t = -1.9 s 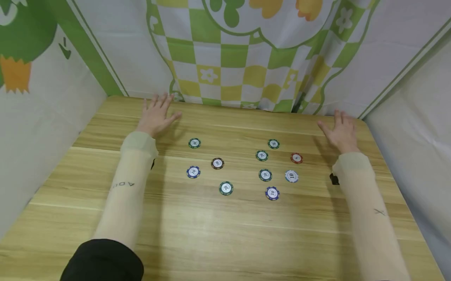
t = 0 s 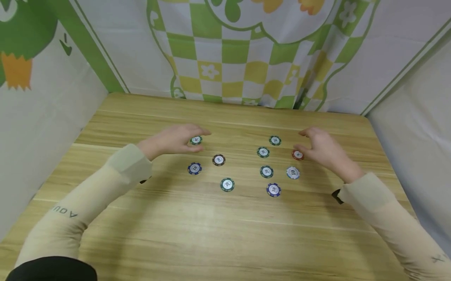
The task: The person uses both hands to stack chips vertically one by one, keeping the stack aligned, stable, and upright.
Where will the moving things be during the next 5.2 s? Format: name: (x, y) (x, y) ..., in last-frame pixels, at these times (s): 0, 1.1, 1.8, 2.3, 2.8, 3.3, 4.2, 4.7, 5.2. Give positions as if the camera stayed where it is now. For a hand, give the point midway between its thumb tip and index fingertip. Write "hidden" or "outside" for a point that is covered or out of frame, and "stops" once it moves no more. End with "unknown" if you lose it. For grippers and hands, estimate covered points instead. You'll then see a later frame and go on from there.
green poker chip: (228, 185) (228, 185) (228, 185) (228, 185) (228, 185) (232, 185) (236, 185) stops
left hand: (201, 142) (214, 174) (218, 183) (220, 184) (221, 184) (224, 184) (228, 185) stops
right hand: (289, 139) (264, 151) (260, 156) (257, 165) (257, 166) stops

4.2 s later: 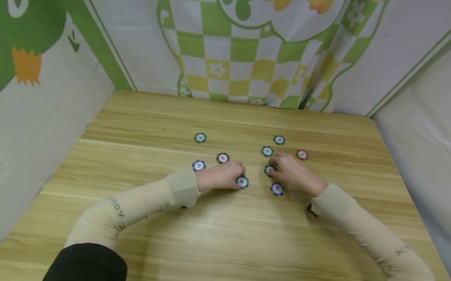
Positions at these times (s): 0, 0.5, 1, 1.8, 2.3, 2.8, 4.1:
green poker chip: (270, 170) (272, 169) (272, 169) (273, 169) (274, 168) (266, 167) (249, 179)
right hand: (261, 167) (264, 166) (264, 167) (265, 164) (267, 161) (263, 162) (247, 174)

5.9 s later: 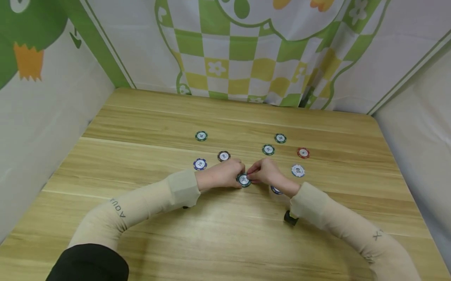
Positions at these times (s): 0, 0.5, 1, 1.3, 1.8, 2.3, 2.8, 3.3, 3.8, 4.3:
right hand: (241, 175) (241, 176) (244, 174) (253, 171) (265, 173) (271, 178) (270, 182) (270, 184) stops

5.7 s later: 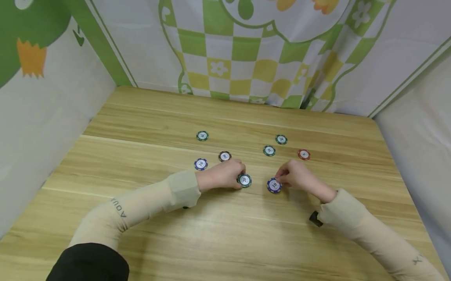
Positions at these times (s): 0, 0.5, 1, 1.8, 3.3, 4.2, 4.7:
blue poker chip: (274, 185) (264, 179) (258, 178) (250, 178) (245, 180) stops
right hand: (270, 179) (262, 174) (256, 172) (249, 173) (244, 176) (244, 176) (255, 171)

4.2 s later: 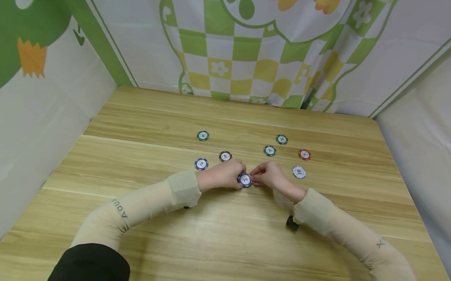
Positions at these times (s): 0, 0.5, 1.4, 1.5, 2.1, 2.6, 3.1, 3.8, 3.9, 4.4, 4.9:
white poker chip: (300, 173) (300, 173) (300, 173) (300, 173) (300, 173) (299, 173) (299, 172) (299, 173) (299, 173) (296, 175) (285, 175)
right hand: (244, 176) (255, 171) (282, 164) (284, 164) (291, 167) (290, 169) (290, 170) (292, 170) (293, 169) (291, 168) (282, 169)

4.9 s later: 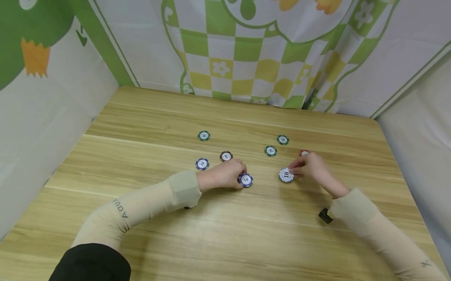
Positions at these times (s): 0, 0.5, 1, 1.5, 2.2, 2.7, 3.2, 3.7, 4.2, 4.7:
white poker chip: (286, 175) (277, 174) (267, 175) (256, 178) (249, 180) stops
right hand: (283, 169) (274, 169) (264, 171) (255, 174) (249, 176) (247, 175) (246, 175) (251, 171) (262, 155) (265, 148)

